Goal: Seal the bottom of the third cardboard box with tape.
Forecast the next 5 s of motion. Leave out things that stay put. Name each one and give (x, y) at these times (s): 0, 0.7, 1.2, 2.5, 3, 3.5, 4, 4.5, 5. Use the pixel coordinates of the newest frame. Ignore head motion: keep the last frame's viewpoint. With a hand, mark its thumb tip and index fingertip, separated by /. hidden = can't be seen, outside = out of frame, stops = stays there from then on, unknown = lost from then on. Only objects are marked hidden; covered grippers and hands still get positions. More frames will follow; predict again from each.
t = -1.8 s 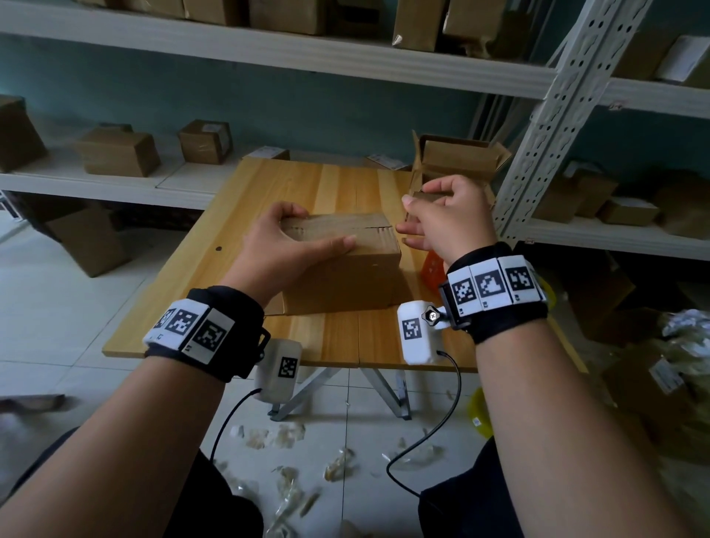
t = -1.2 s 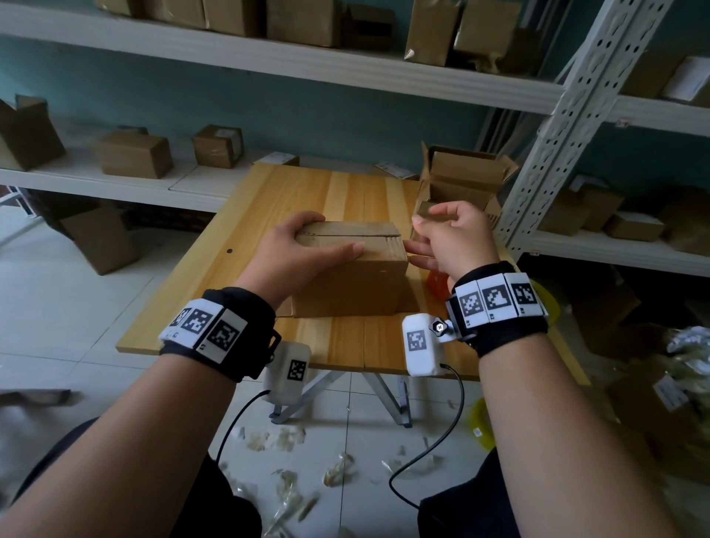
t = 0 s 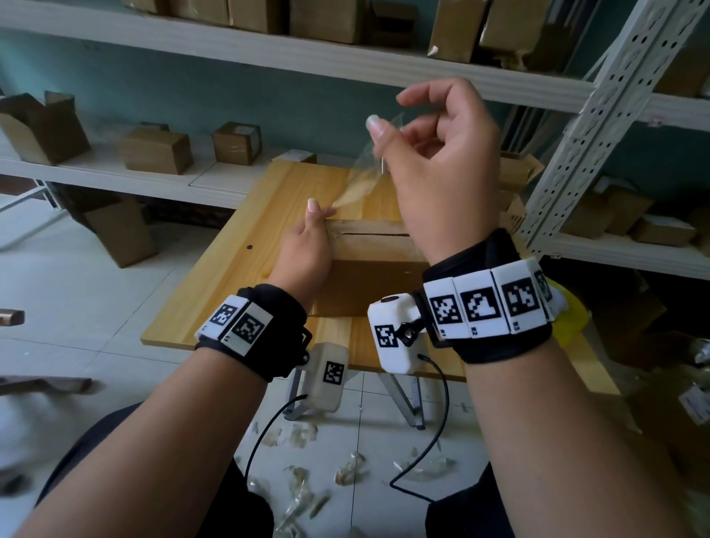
strip of clear tape: (359, 177) (390, 204) (387, 218) (389, 235) (398, 199) (342, 187) (390, 238) (393, 241) (394, 211)
left hand: (310, 194)/(340, 206) (314, 202)/(326, 222) (313, 205)/(321, 225) (339, 211)/(321, 233) (340, 216)/(308, 221) (339, 243)/(312, 225) (336, 216)/(313, 224) (340, 218)/(324, 227) (361, 213)/(328, 232)
right hand: (381, 116)/(405, 102) (440, 158)/(460, 146) (445, 190)/(450, 184) (434, 231)/(465, 219) (429, 158)/(459, 139) (330, 139)/(348, 120) (445, 232)/(494, 207) (440, 245)/(468, 222) (417, 162)/(464, 138)

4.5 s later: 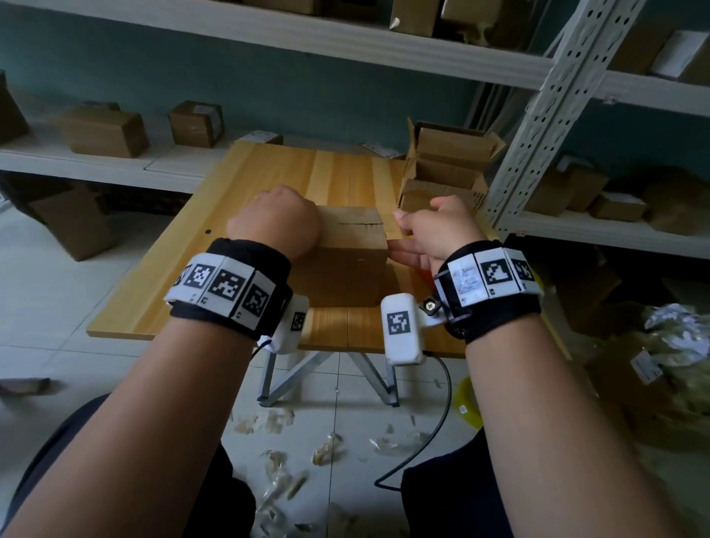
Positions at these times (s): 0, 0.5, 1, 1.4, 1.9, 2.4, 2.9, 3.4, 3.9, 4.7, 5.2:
strip of clear tape: (355, 220) (353, 188) (340, 182) (360, 208) (364, 213) (340, 186) (362, 217) (363, 221) (371, 220) (355, 192) (374, 222)
left hand: (299, 197)/(284, 207) (320, 191)/(289, 212) (317, 196)/(290, 210) (321, 210)/(313, 212) (328, 193)/(302, 213) (296, 197)/(291, 182) (303, 203)/(304, 194) (310, 204)/(313, 201) (325, 212)/(330, 212) (339, 206)/(314, 212) (349, 200)/(314, 218)
right hand: (401, 222)/(429, 199) (371, 135)/(419, 110) (341, 130)/(383, 98) (388, 184)/(416, 162) (400, 192)/(427, 170) (366, 139)/(388, 124) (408, 194)/(430, 172) (411, 214)/(424, 194) (408, 206)/(423, 191) (367, 143)/(371, 131) (419, 200)/(442, 179)

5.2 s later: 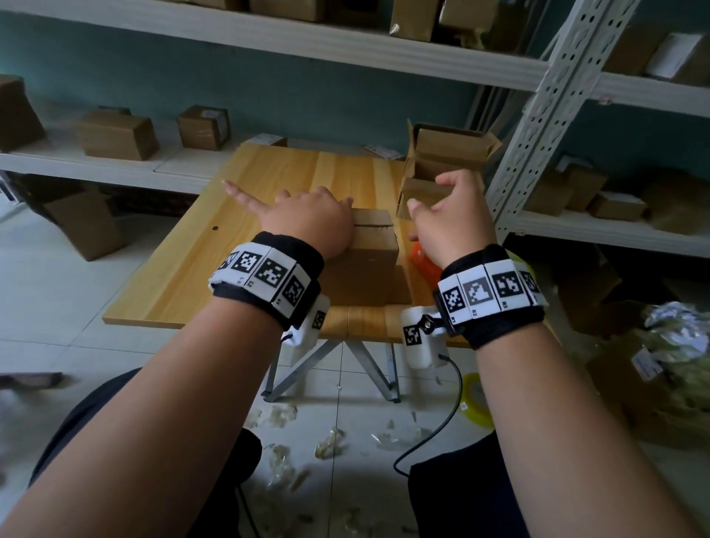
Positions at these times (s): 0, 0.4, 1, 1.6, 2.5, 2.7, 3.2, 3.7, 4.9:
small brown cardboard box: (345, 254) (343, 254) (346, 256) (342, 254) (328, 247) (331, 247) stops
strip of clear tape: (373, 216) (372, 224) (367, 226) (357, 224) hidden hidden (354, 218) (343, 215) (342, 215)
left hand: (348, 195)/(316, 214) (349, 195)/(314, 216) (350, 195)/(307, 202) (339, 203)/(301, 177) (366, 204)/(345, 204) (396, 225)/(365, 201) (344, 196)/(335, 213) (325, 193)/(303, 184) (292, 188)/(292, 226)
right hand: (415, 195)/(438, 175) (408, 223)/(429, 206) (404, 228)/(411, 225) (393, 232)/(401, 230) (399, 231)/(396, 231) (396, 232)/(396, 232) (395, 240)/(400, 236) (389, 233)/(394, 237) (399, 231)/(415, 232)

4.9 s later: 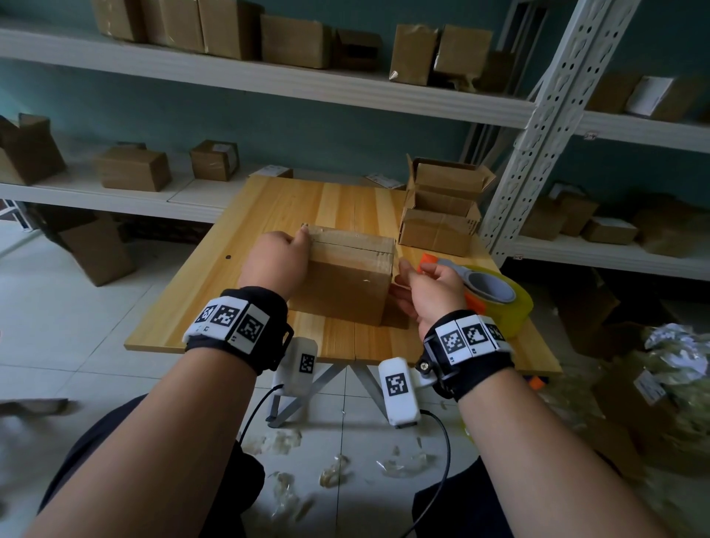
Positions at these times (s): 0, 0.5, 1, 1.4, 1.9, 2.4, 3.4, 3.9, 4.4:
small brown cardboard box: (342, 273) (342, 274) (342, 273) (343, 273) (338, 271) (338, 269) (359, 252) (366, 243) (358, 232)
left hand: (302, 221)/(302, 255) (298, 222)/(298, 258) (298, 223)/(296, 258) (297, 223)/(294, 258) (293, 221)/(290, 254) (291, 219)/(290, 251) (315, 235)/(316, 260) (327, 225)/(324, 226) (309, 209)/(311, 209)
right hand: (401, 260)/(417, 260) (395, 260)/(415, 261) (397, 260)/(411, 260) (397, 259)/(401, 265) (392, 272)/(390, 268) (392, 276)/(376, 254) (404, 251)/(395, 269) (408, 245)/(416, 241) (398, 241)/(401, 253)

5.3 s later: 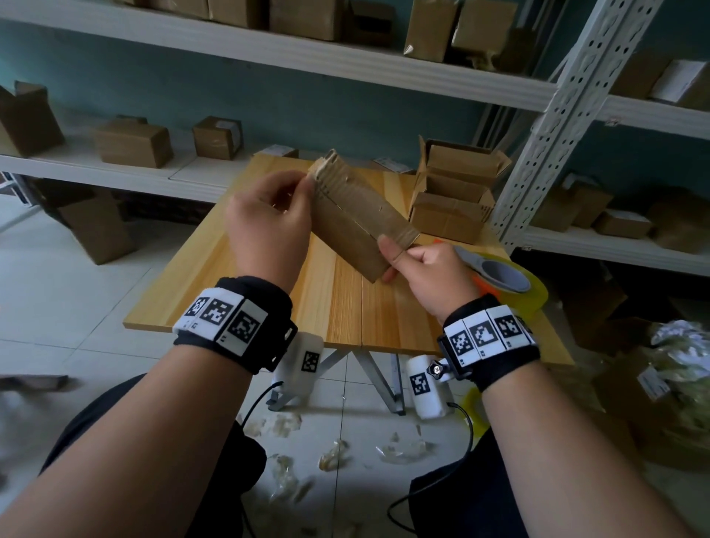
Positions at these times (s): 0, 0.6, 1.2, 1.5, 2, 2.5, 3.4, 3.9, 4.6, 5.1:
small brown cardboard box: (357, 216) (356, 209) (377, 196) (384, 197) (370, 199) (387, 197) (371, 201) (346, 206) (351, 224) (360, 225)
left hand: (305, 175)/(307, 168) (310, 176)/(304, 170) (327, 169)/(327, 171) (338, 175)/(331, 165) (320, 160)/(316, 177) (354, 180)/(345, 176) (369, 203)/(349, 173) (337, 183)/(301, 169) (353, 208)/(323, 176) (345, 185)/(324, 188)
right hand: (383, 237)/(388, 281) (389, 215)/(409, 246) (431, 198)/(418, 222) (446, 197)/(425, 228) (413, 201)/(424, 202) (431, 204)/(434, 206) (391, 207)/(419, 225) (383, 227)/(393, 238) (366, 236)/(380, 246) (363, 239)/(379, 282)

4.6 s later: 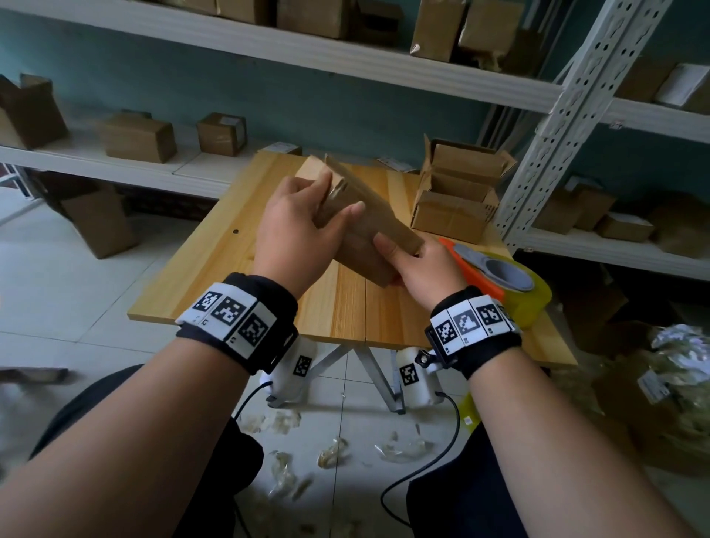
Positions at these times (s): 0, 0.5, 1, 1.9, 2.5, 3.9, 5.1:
small brown cardboard box: (357, 220) (366, 221) (364, 218) (367, 223) (358, 231) (369, 187) (366, 197)
left hand: (360, 203)/(329, 172) (352, 180)/(330, 183) (363, 206)/(340, 216) (306, 177)/(307, 229) (304, 178)/(307, 208) (328, 169)/(312, 154) (361, 193)/(338, 160)
right hand: (372, 231)/(385, 243) (369, 235)/(384, 278) (380, 229)/(406, 283) (425, 206)/(432, 251) (400, 229)/(408, 272) (392, 216)/(413, 253) (411, 211)/(413, 203)

